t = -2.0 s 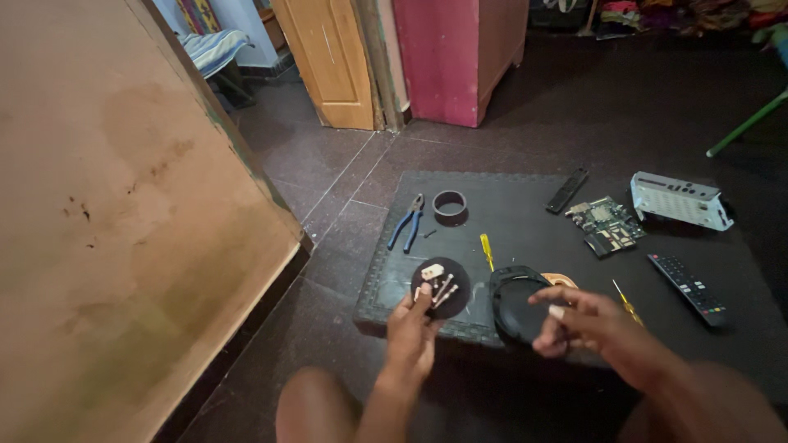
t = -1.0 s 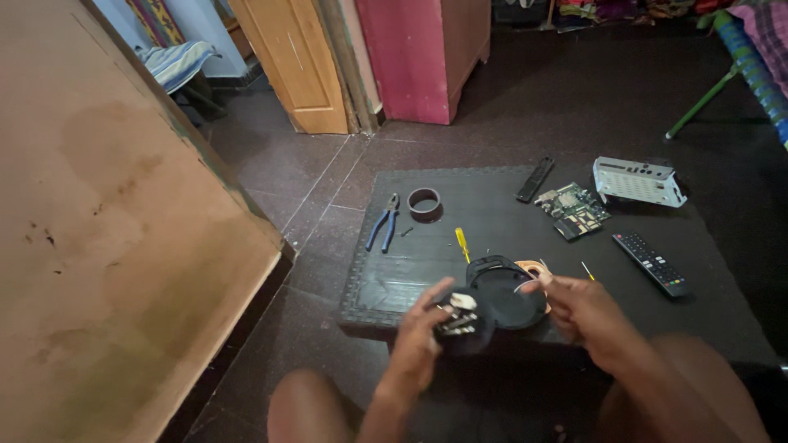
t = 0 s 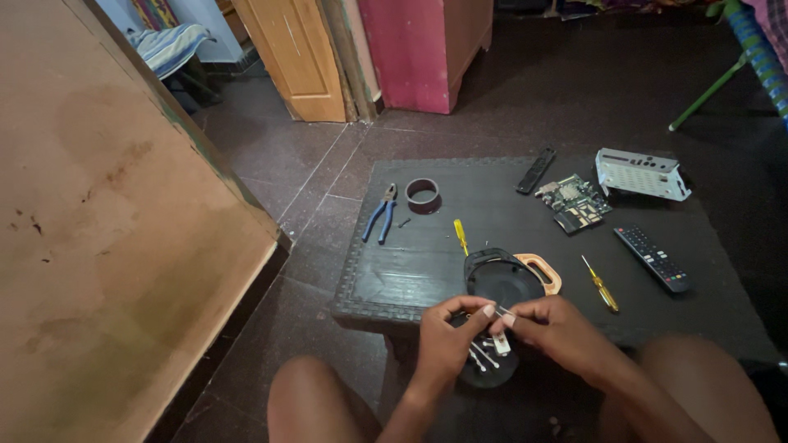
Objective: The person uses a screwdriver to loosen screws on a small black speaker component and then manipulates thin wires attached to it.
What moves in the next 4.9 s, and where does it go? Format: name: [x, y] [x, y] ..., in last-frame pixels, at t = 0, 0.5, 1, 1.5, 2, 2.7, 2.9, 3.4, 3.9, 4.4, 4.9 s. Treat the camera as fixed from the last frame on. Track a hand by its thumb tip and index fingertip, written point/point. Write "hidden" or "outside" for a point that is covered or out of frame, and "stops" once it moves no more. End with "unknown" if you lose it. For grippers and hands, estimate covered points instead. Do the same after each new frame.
round black speaker component with white parts: [489, 354] [484, 366] [499, 357] [492, 350] [472, 338] [458, 345] [447, 342] [440, 343] [422, 338] [434, 343] [428, 342]
thin white and black wires: [502, 311] [501, 318] [503, 293] [493, 297] [489, 283] [467, 279] [447, 276] [422, 276] [435, 280] [465, 298] [467, 310]
left hand: [490, 308]/[493, 305] [492, 326]/[496, 321] [507, 323]/[504, 315] [494, 307]/[496, 306] [478, 297]/[481, 294] [456, 296]/[459, 290] [439, 292]/[447, 289] [434, 300]/[439, 298] [411, 294]/[415, 284] [418, 297]/[430, 294] [393, 303]/[398, 292]
right hand: [507, 319]/[494, 333] [511, 307]/[496, 306] [495, 288]/[487, 268] [495, 278]/[493, 257] [510, 257]/[506, 247] [497, 261]/[480, 271] [470, 277]/[449, 287] [435, 281]/[427, 280] [448, 281]/[443, 278] [457, 321]/[453, 319] [465, 325]/[470, 328]

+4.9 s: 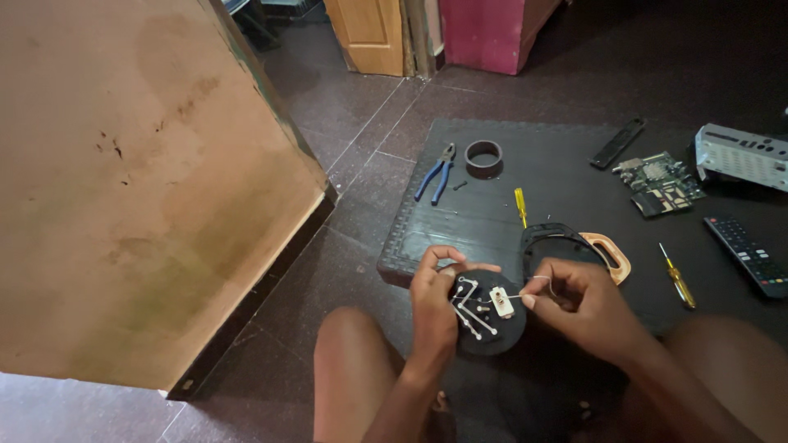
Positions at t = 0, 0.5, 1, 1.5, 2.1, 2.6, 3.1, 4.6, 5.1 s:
round black speaker component with white parts: [486, 313] [483, 313] [484, 315] [485, 316] [489, 317] [492, 320] [496, 320] [496, 301] [498, 288]
thin white and black wires: [532, 285] [534, 288] [533, 291] [534, 290] [527, 288] [521, 300] [513, 292] [525, 277] [534, 270]
left hand: [452, 267]/[459, 256] [446, 282]/[455, 260] [449, 285]/[459, 259] [451, 285]/[461, 260] [492, 287]/[492, 269] [495, 292]/[504, 276] [491, 285]/[497, 282] [511, 285]/[506, 281] [523, 276]/[508, 271]
right hand: [527, 302]/[532, 305] [530, 307]/[533, 309] [529, 310]/[529, 311] [531, 309]/[528, 310] [518, 307]/[519, 307] [516, 314]/[520, 312] [516, 300]/[519, 306] [520, 285]/[521, 279] [522, 281]/[520, 276]

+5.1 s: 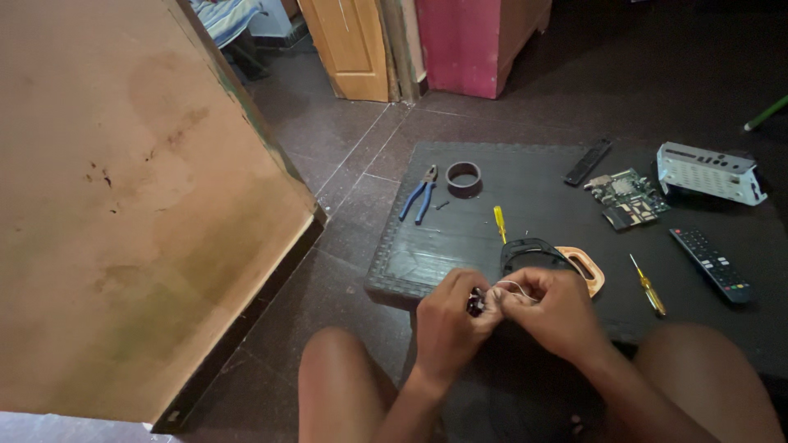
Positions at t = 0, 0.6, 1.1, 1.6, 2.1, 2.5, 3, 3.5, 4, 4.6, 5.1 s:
round black speaker component with white parts: [475, 304] [466, 297] [399, 270] [461, 260] [491, 266] [487, 267] [483, 269] [478, 269] [483, 276] [484, 268] [478, 261]
thin white and black wires: [510, 285] [503, 278] [560, 260] [552, 248] [527, 248] [515, 256] [517, 260] [509, 262] [521, 261] [517, 252] [514, 243]
left hand: [498, 291]/[484, 287] [488, 278]/[472, 280] [406, 252]/[404, 249] [463, 231]/[460, 217] [518, 255]/[516, 241] [508, 257]/[507, 253] [504, 261]/[498, 254] [500, 260]/[494, 251] [508, 269]/[507, 260] [504, 259]/[496, 256] [501, 248]/[492, 249]
right hand: [501, 297]/[499, 291] [494, 288]/[492, 284] [539, 266]/[538, 264] [536, 255]/[533, 256] [527, 255]/[529, 255] [519, 263]/[521, 261] [530, 256]/[526, 254] [520, 270]/[520, 264] [520, 271]/[520, 257] [509, 261]/[507, 261] [515, 258]/[518, 251]

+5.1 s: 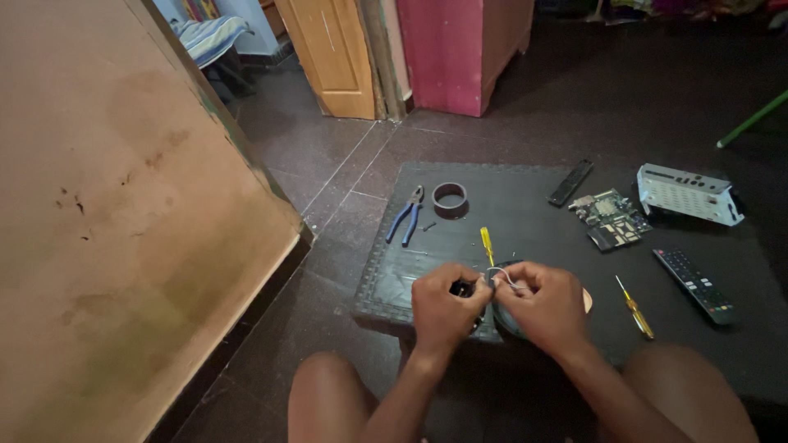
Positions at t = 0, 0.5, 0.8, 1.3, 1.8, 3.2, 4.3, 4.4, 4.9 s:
round black speaker component with white parts: [463, 292] [475, 301] [447, 275] [471, 292] [477, 301] stops
thin white and black wires: [499, 272] [509, 259] [598, 231] [560, 246] [552, 249] [493, 286] [485, 342] [489, 343] [504, 343]
left hand: [486, 278]/[477, 278] [490, 268]/[484, 268] [449, 253]/[446, 252] [466, 268]/[462, 267] [488, 259]/[484, 233] [491, 288]/[490, 282] [506, 294]/[506, 296] [507, 294]/[505, 297] [510, 300]/[512, 289]
right hand: [500, 286]/[503, 279] [503, 266]/[512, 260] [590, 235]/[593, 231] [555, 257]/[553, 258] [544, 262]/[539, 262] [502, 288]/[498, 281] [511, 296]/[517, 291] [510, 294]/[519, 291] [521, 288]/[520, 285]

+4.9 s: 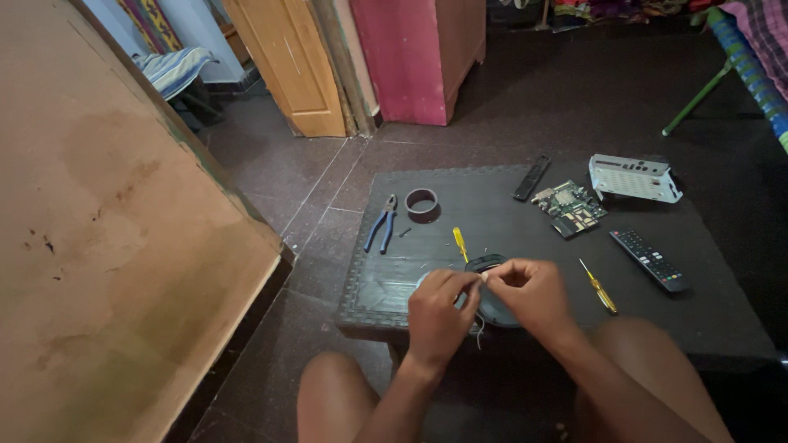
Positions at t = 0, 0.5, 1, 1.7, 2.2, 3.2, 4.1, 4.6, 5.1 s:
thin white and black wires: [478, 329] [471, 328] [475, 328] [478, 327] [483, 326] [495, 326] [490, 336] stops
left hand: [477, 287]/[477, 276] [471, 278]/[468, 276] [476, 281]/[472, 278] [475, 280]/[475, 276] [478, 283]/[481, 279] [488, 288]/[489, 279] [478, 293]/[483, 297] [478, 292]/[484, 296] [480, 296]/[486, 291]
right hand: [489, 276]/[489, 274] [486, 278]/[483, 279] [485, 288]/[481, 282] [486, 283]/[486, 279] [489, 285]/[487, 281] [493, 282]/[490, 284] [493, 294]/[486, 286] stops

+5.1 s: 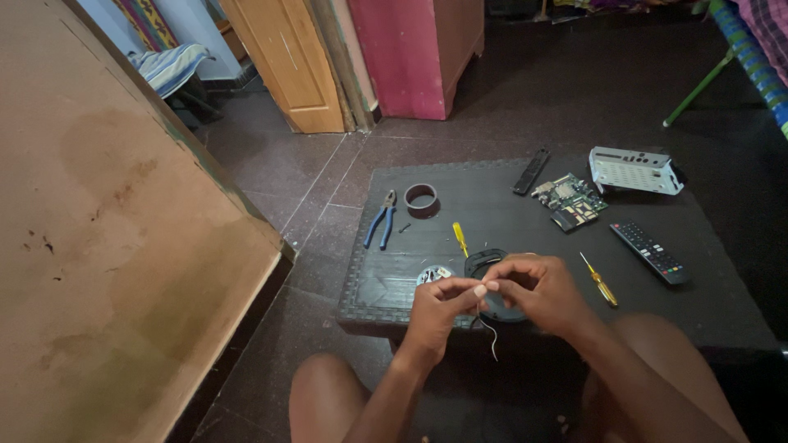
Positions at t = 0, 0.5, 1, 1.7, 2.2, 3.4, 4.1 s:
thin white and black wires: [492, 331] [483, 333] [477, 338] [461, 316] [456, 304] [475, 326] [474, 310]
left hand: [479, 290]/[484, 285] [474, 293]/[478, 293] [478, 304]/[481, 300] [430, 279]/[433, 280] [444, 278]/[446, 277] [461, 318]/[467, 324] [470, 312]/[468, 310]
right hand: [491, 286]/[485, 285] [486, 293]/[484, 283] [487, 308]/[495, 312] [471, 340]/[452, 299] [459, 312]/[461, 306] [479, 320]/[474, 312] [481, 310]/[481, 307]

